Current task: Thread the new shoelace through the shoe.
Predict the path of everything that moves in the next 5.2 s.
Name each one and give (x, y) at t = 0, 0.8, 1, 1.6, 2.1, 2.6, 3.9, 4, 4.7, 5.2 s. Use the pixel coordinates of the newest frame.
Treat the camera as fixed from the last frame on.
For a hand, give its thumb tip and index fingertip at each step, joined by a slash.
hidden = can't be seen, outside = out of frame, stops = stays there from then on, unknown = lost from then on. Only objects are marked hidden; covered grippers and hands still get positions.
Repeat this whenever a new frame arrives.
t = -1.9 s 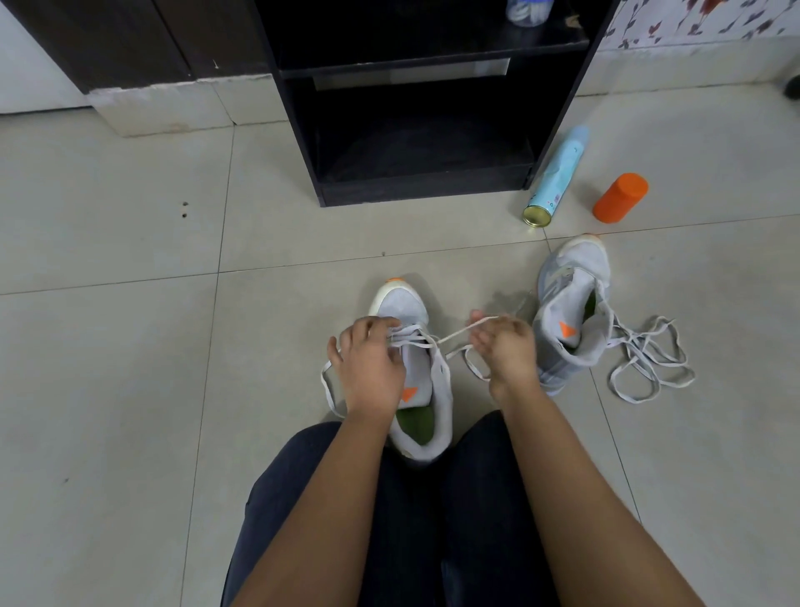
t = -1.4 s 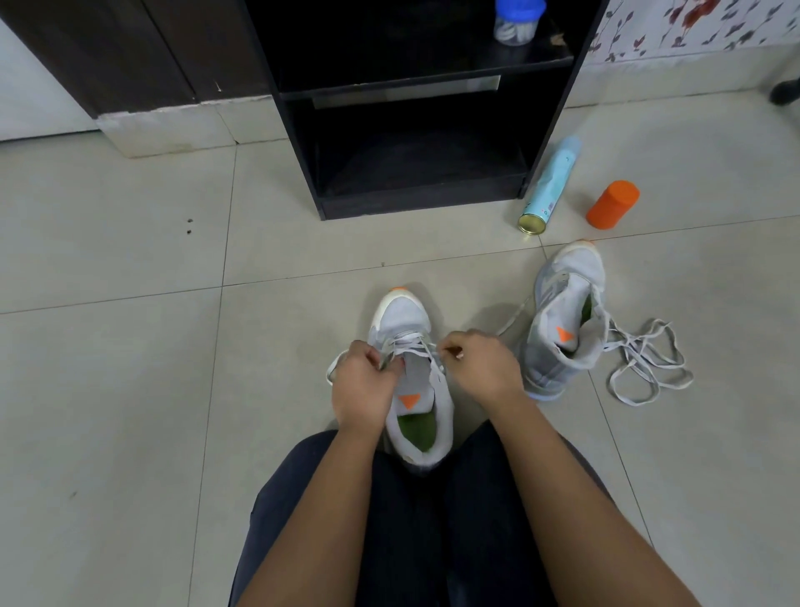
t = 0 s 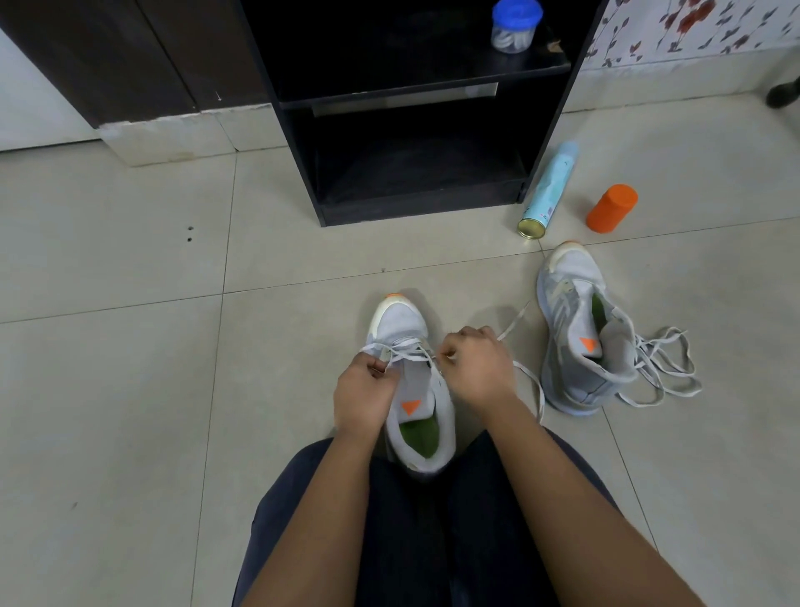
white shoelace: (428, 353) (427, 355) (424, 356) (432, 360) (435, 360) (427, 347) (446, 345) (443, 349) (443, 359) (440, 358)
left hand: (392, 366)/(387, 369) (389, 366)/(384, 371) (384, 366)/(379, 370) (419, 353)/(411, 363) (417, 352)/(413, 371) (393, 346)/(397, 326) (433, 343)/(439, 326) (434, 345)/(445, 346) (400, 370)/(418, 366) (443, 360)/(450, 371)
right hand: (445, 352)/(446, 353) (452, 356)/(450, 356) (434, 341)/(442, 372) (440, 365)/(448, 372) (454, 361)/(452, 365) (452, 341)/(453, 349) (455, 332)/(426, 323) (460, 332)/(432, 323) (496, 323)/(478, 317) (443, 350)/(416, 340)

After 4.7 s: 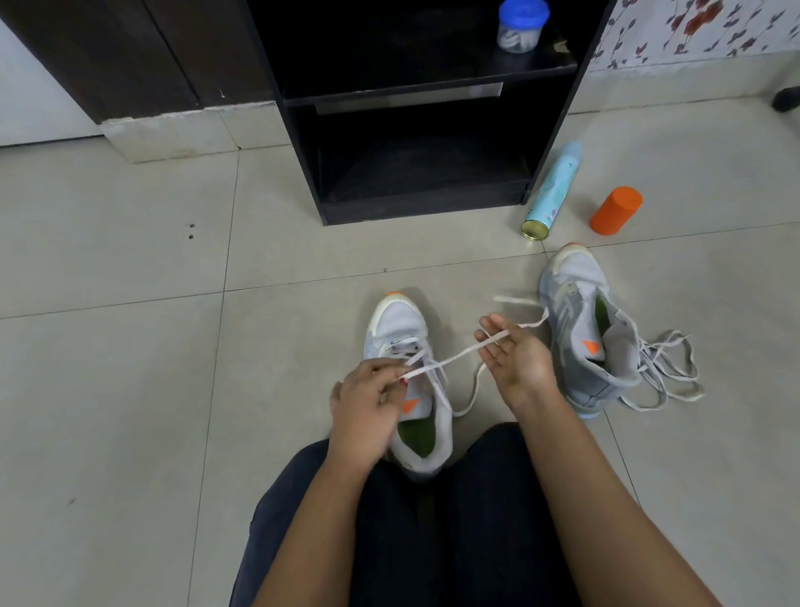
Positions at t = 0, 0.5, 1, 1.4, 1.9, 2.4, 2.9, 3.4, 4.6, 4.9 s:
white shoelace: (445, 360) (442, 359) (451, 380) (433, 361) (436, 403) (433, 393) (438, 380) (401, 362) (387, 369) (398, 367)
left hand: (401, 371)/(420, 367) (445, 361)/(453, 373) (423, 394)/(425, 399) (436, 365)/(437, 374) (381, 366)/(370, 340) (374, 371)/(373, 371) (419, 373)/(418, 377) (380, 368)/(382, 383) (364, 364)/(372, 365) (347, 356)/(352, 353)
right hand: (499, 324)/(481, 318) (446, 351)/(418, 340) (495, 330)/(487, 320) (431, 352)/(414, 348) (463, 335)/(449, 329) (448, 346)/(439, 335) (449, 347)/(445, 336) (406, 362)/(404, 361) (403, 364)/(388, 392) (442, 400)/(451, 392)

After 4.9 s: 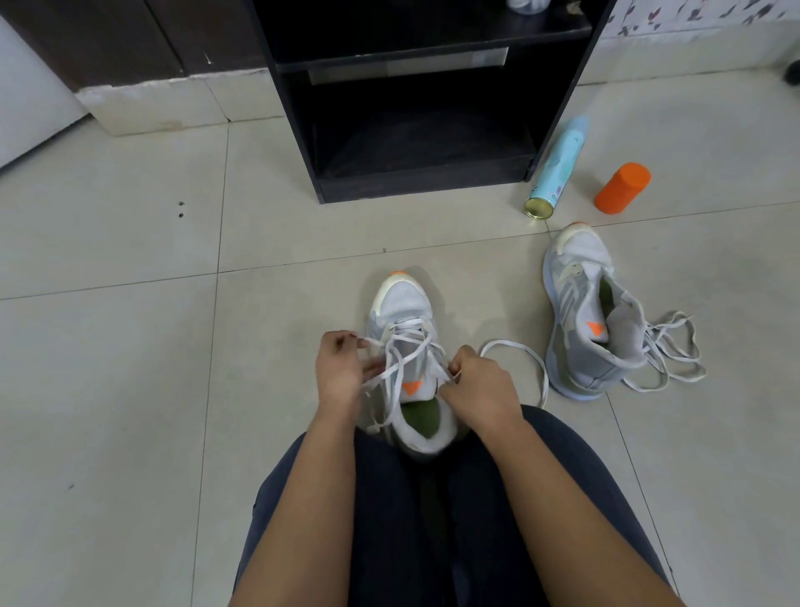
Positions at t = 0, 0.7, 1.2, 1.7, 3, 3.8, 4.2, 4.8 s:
white shoelace: (400, 350) (391, 344) (405, 343) (391, 344) (411, 337) (411, 339) (412, 330) (415, 328)
left hand: (348, 340)/(353, 336) (283, 330)/(289, 325) (371, 339)/(374, 348) (285, 334)/(286, 331) (388, 344)/(394, 342) (374, 342)/(381, 336) (402, 338)/(411, 347) (373, 329)/(381, 322)
right hand: (445, 383)/(455, 376) (448, 358)/(461, 361) (448, 358)/(459, 361) (448, 360)/(459, 361) (435, 335)/(439, 340) (450, 331)/(456, 337) (428, 314)/(415, 298) (458, 319)/(453, 333)

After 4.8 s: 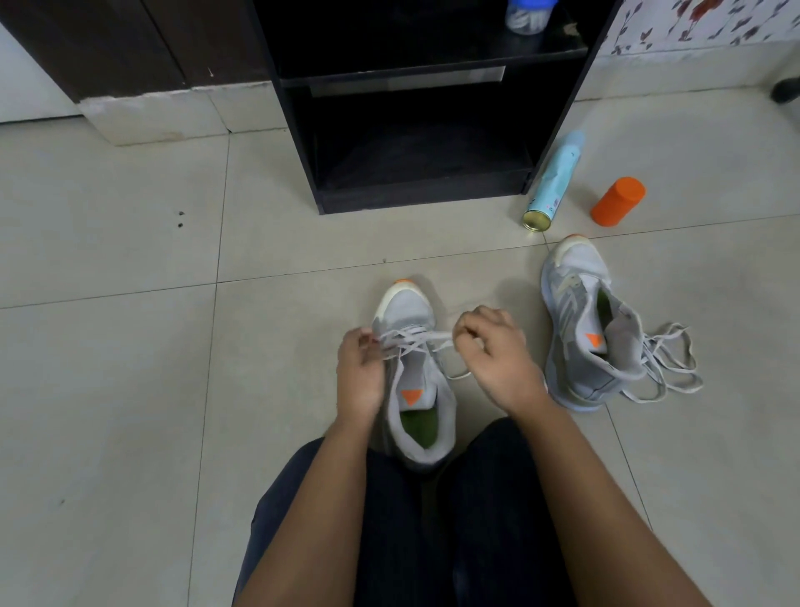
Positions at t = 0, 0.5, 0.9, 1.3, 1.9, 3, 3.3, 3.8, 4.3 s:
white shoelace: (416, 339) (407, 333) (421, 339) (409, 334) (422, 339) (422, 346) (426, 348) (425, 348) (432, 350)
left hand: (374, 340)/(381, 333) (331, 345)/(345, 338) (399, 334)/(408, 338) (362, 322)/(374, 331) (412, 337)/(416, 335) (423, 355)/(420, 362) (421, 355)/(423, 352) (393, 361)/(370, 345) (385, 360)/(378, 362)
right hand: (460, 331)/(455, 344) (463, 329)/(464, 342) (435, 333)/(438, 343) (441, 335)/(442, 348) (437, 333)/(440, 345) (433, 353)/(425, 358) (438, 356)/(431, 357) (470, 357)/(459, 354) (528, 350)/(535, 353)

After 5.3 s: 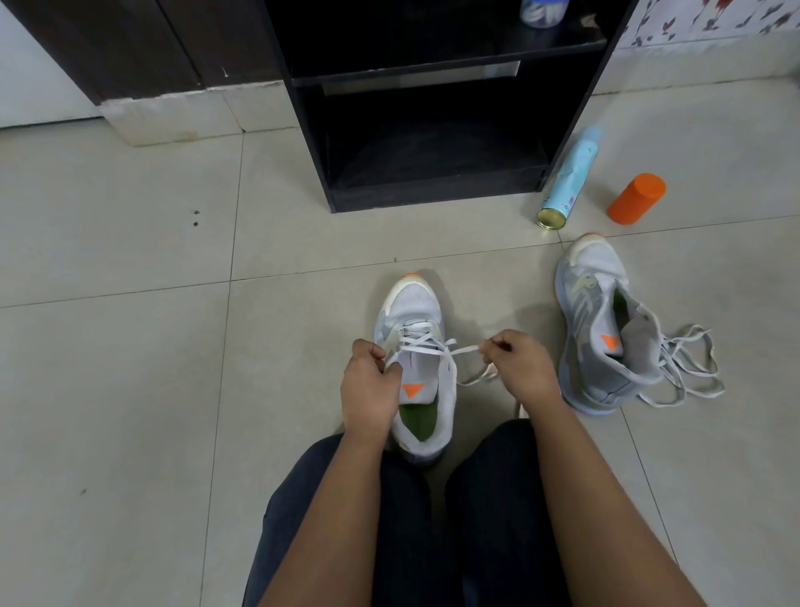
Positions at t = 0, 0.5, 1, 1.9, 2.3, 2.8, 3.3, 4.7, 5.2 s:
white shoelace: (434, 348) (434, 347) (441, 351) (450, 336) (456, 321) (449, 324) (449, 331) (413, 348) (422, 361)
left hand: (390, 362)/(380, 357) (388, 366)/(384, 356) (436, 355)/(430, 363) (437, 340)/(447, 337) (445, 332)/(460, 331) (436, 334)/(456, 326) (442, 339)/(455, 334) (386, 355)/(403, 363) (370, 357)/(382, 359)
right hand: (481, 345)/(479, 358) (464, 351)/(461, 365) (457, 356)/(455, 366) (463, 323)/(445, 326) (452, 327)/(431, 329) (444, 332)/(425, 333) (452, 336)/(432, 335) (411, 357)/(407, 361) (462, 377)/(461, 363)

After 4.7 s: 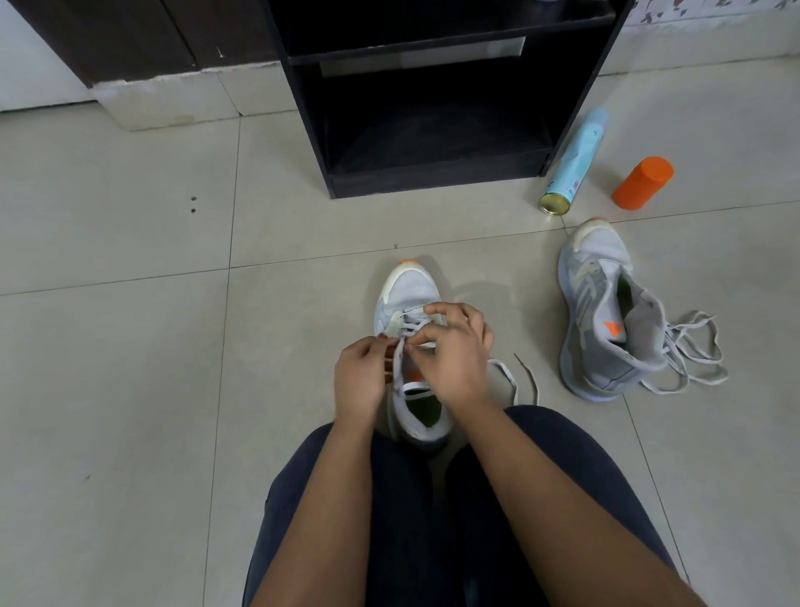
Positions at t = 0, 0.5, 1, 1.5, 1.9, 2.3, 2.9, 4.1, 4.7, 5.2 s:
white shoelace: (414, 334) (422, 348) (409, 338) (401, 336) (397, 337) (409, 334) (421, 329) (417, 323) (424, 334) (423, 327)
left hand: (386, 342)/(404, 350) (371, 344)/(383, 346) (353, 334)/(359, 314) (303, 345)/(295, 335) (301, 336)/(305, 325) (367, 333)/(376, 333) (406, 340)/(415, 335) (380, 326)/(397, 330) (411, 329)/(426, 331) (398, 318)/(407, 304)
right hand: (412, 343)/(408, 348) (463, 364)/(463, 350) (441, 360)/(459, 360) (450, 371)/(467, 373) (460, 361)/(472, 370) (458, 362)/(472, 372) (453, 332)/(448, 338) (453, 324)/(447, 339) (428, 327)/(421, 361) (441, 329)/(445, 342)

